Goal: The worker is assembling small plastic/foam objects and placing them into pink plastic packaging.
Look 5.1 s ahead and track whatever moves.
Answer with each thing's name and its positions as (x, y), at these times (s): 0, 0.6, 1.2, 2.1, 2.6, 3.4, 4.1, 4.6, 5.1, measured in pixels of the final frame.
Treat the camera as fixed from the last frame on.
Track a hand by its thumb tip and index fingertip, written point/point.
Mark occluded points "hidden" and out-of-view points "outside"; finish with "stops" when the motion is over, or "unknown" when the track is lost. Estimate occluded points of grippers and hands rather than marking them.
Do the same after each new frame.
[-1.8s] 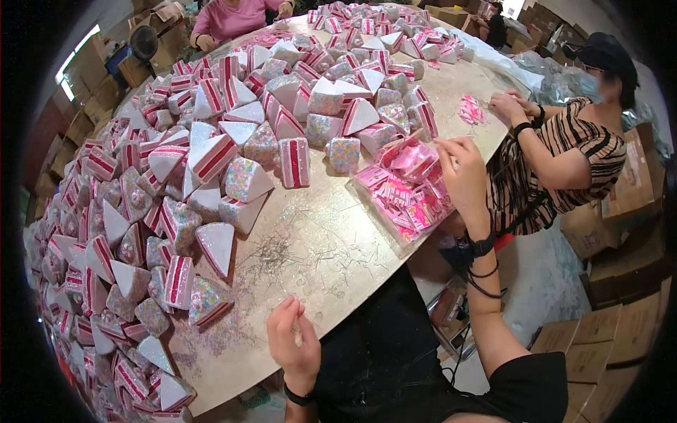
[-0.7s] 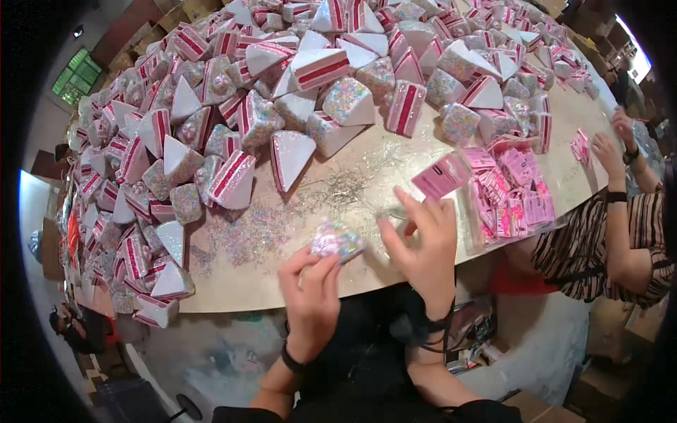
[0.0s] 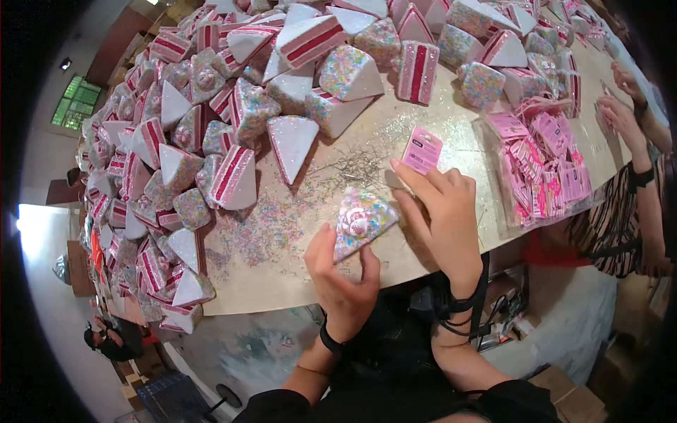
glittery foam cake slice with sprinkles: (363, 221) (351, 228) (331, 225) (363, 193) (352, 193) (339, 191) (333, 189) stops
pink card hang tag: (422, 150) (417, 154) (378, 148) (344, 174) (324, 192) (316, 202) (321, 228) (323, 242) (328, 236)
left hand: (362, 247)/(330, 232) (360, 249)/(316, 241) (337, 241)/(296, 235) (347, 302)/(319, 282) (348, 324)/(327, 307) (345, 322)/(330, 308) (350, 308)/(338, 298) (342, 271)/(338, 268) (338, 258)/(336, 258)
right hand: (399, 197)/(401, 170) (393, 200)/(397, 179) (351, 205)/(361, 195) (301, 257)/(316, 241) (308, 288)/(312, 279) (314, 304)/(310, 294) (340, 304)/(347, 292) (357, 316)/(352, 296) (365, 305)/(359, 281)

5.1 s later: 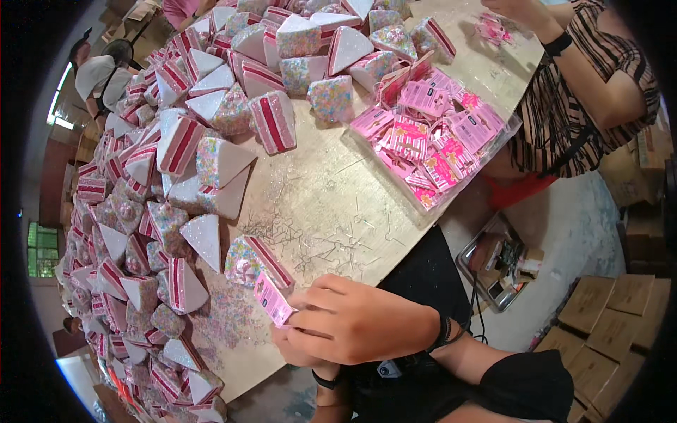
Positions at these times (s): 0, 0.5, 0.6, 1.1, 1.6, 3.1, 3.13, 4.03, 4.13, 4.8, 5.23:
left hand: (301, 311)/(302, 311) (304, 317)/(297, 317) (303, 315)/(298, 314) (302, 320)/(291, 322) (290, 340)/(286, 334) (286, 392)/(287, 396) (287, 395)/(289, 402) (274, 384)/(287, 385) (275, 380)/(285, 378) (291, 322)/(244, 319) (305, 285)/(240, 265)
right hand: (318, 347)/(300, 331) (322, 346)/(302, 332) (321, 344)/(299, 331) (309, 331)/(297, 323) (299, 337)/(290, 330) (313, 403)/(303, 402) (313, 406)/(304, 404) (294, 390)/(290, 382) (294, 384)/(290, 377) (288, 266)/(297, 261) (298, 280)/(304, 277)

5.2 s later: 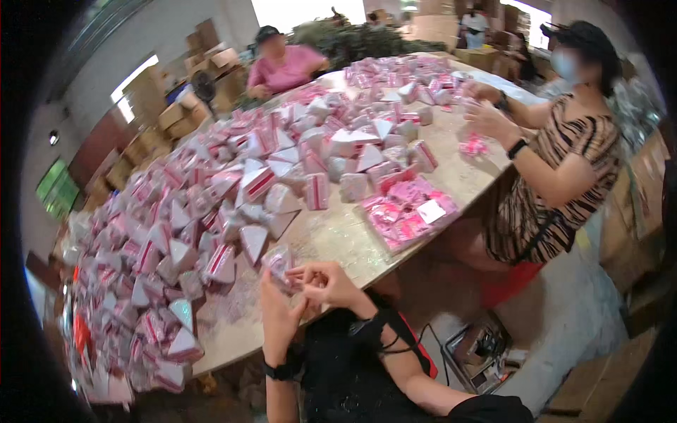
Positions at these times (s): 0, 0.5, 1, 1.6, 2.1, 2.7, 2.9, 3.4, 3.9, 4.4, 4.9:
glittery foam cake slice with sprinkles: (279, 264) (279, 287) (296, 286) (301, 286) (297, 292) (303, 292) (283, 296) (295, 301) (302, 308) (292, 312) (306, 309)
pink card hang tag: hidden hidden hidden (324, 280) hidden hidden hidden hidden (341, 305) (337, 309) (349, 320)
left hand: (307, 295)/(269, 266) (302, 294)/(264, 278) (314, 293)/(276, 278) (313, 292)/(279, 274) (303, 295)/(274, 272) (301, 300)/(285, 273) (296, 304)/(270, 277) (303, 307)/(286, 279) (323, 327)/(314, 317) (322, 324)/(291, 319) (329, 335)/(302, 320)
right hand: (304, 286)/(308, 285) (308, 291)/(312, 290) (308, 286)/(311, 281) (314, 285)/(316, 281) (305, 283)/(308, 279) (308, 283)/(309, 277) (294, 288)/(296, 281) (302, 295)/(307, 288) (324, 311)/(323, 301) (315, 312)/(311, 308) (323, 314)/(332, 312)

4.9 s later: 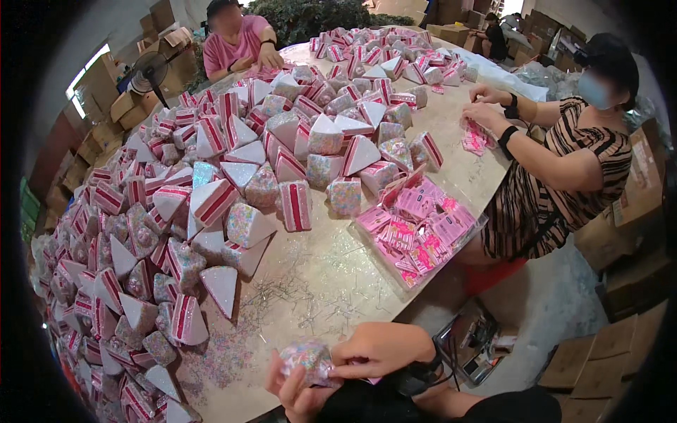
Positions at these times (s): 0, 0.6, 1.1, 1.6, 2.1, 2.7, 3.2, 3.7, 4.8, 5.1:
glittery foam cake slice with sprinkles: (308, 364) (379, 218) (437, 176) hidden hidden hidden hidden hidden hidden hidden
glittery foam cake slice with sprinkles: (245, 255) (245, 255) (245, 255) (245, 255) (245, 255) (238, 253) (277, 297) (292, 331) (286, 354) (288, 346)
left hand: (335, 378)/(308, 380) (372, 395)/(314, 367) (357, 372)/(330, 348) (345, 366)/(331, 346) (340, 362)/(328, 340) (325, 353)/(300, 331) (297, 358)/(253, 344) (314, 350)/(267, 332) (312, 368)/(274, 368) (310, 351)/(283, 340)
right hand: (338, 378)/(345, 369) (393, 193)/(413, 207) (438, 159)/(417, 160) (430, 154)/(420, 149) (272, 292)/(262, 279) (248, 274)/(229, 251) (296, 316)/(294, 299) (340, 325)/(331, 311) (338, 268)/(338, 255) (320, 297)/(314, 266)

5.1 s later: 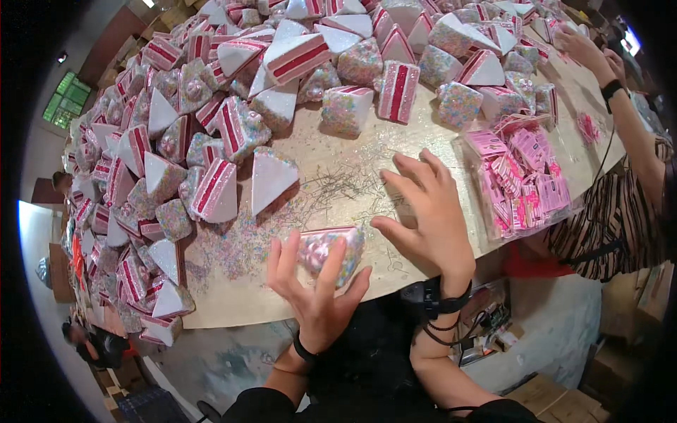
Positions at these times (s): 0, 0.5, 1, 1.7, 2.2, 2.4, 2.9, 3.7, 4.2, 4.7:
left hand: (352, 267)/(330, 245) (356, 262)/(288, 229) (361, 264)/(285, 231) (357, 263)/(291, 233) (353, 261)/(295, 226) (341, 262)/(286, 229) unknown
right hand: (391, 207)/(399, 168) (389, 206)/(391, 190) (392, 203)/(395, 193) (399, 199)/(394, 187) (422, 189)/(421, 172) (468, 199)/(488, 185) (504, 179)/(509, 167) (507, 176)/(514, 153) (547, 196)/(549, 182) (541, 197)/(548, 190)

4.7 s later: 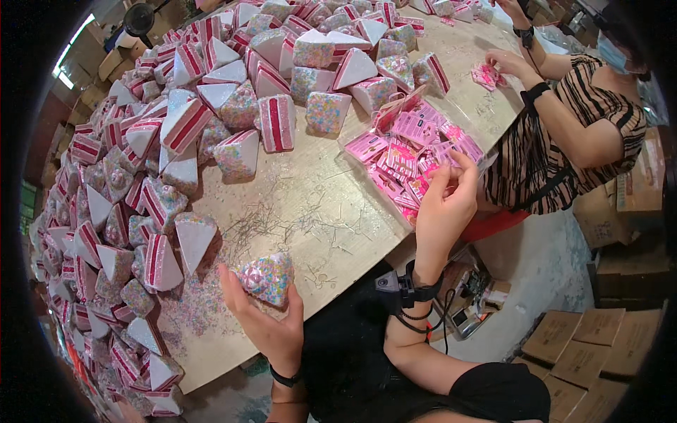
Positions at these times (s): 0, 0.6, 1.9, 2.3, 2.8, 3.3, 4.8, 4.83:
pink card hang tag: (449, 159) (437, 165) (364, 226) (352, 321) (356, 299) (281, 229) hidden hidden
left hand: (283, 289)/(228, 272) (282, 291)/(232, 271) (282, 325)/(222, 306) (377, 326)/(338, 266) (342, 291)/(327, 270) (261, 269)/(250, 243) (330, 267)/(321, 263) (330, 267)/(320, 263)
right hand: (444, 164)/(451, 154) (436, 171)/(440, 164) (364, 220)/(359, 203) (336, 312)/(337, 306) (341, 290)/(341, 279) (300, 264)/(297, 245) (338, 247)/(320, 243) (339, 247)/(322, 244)

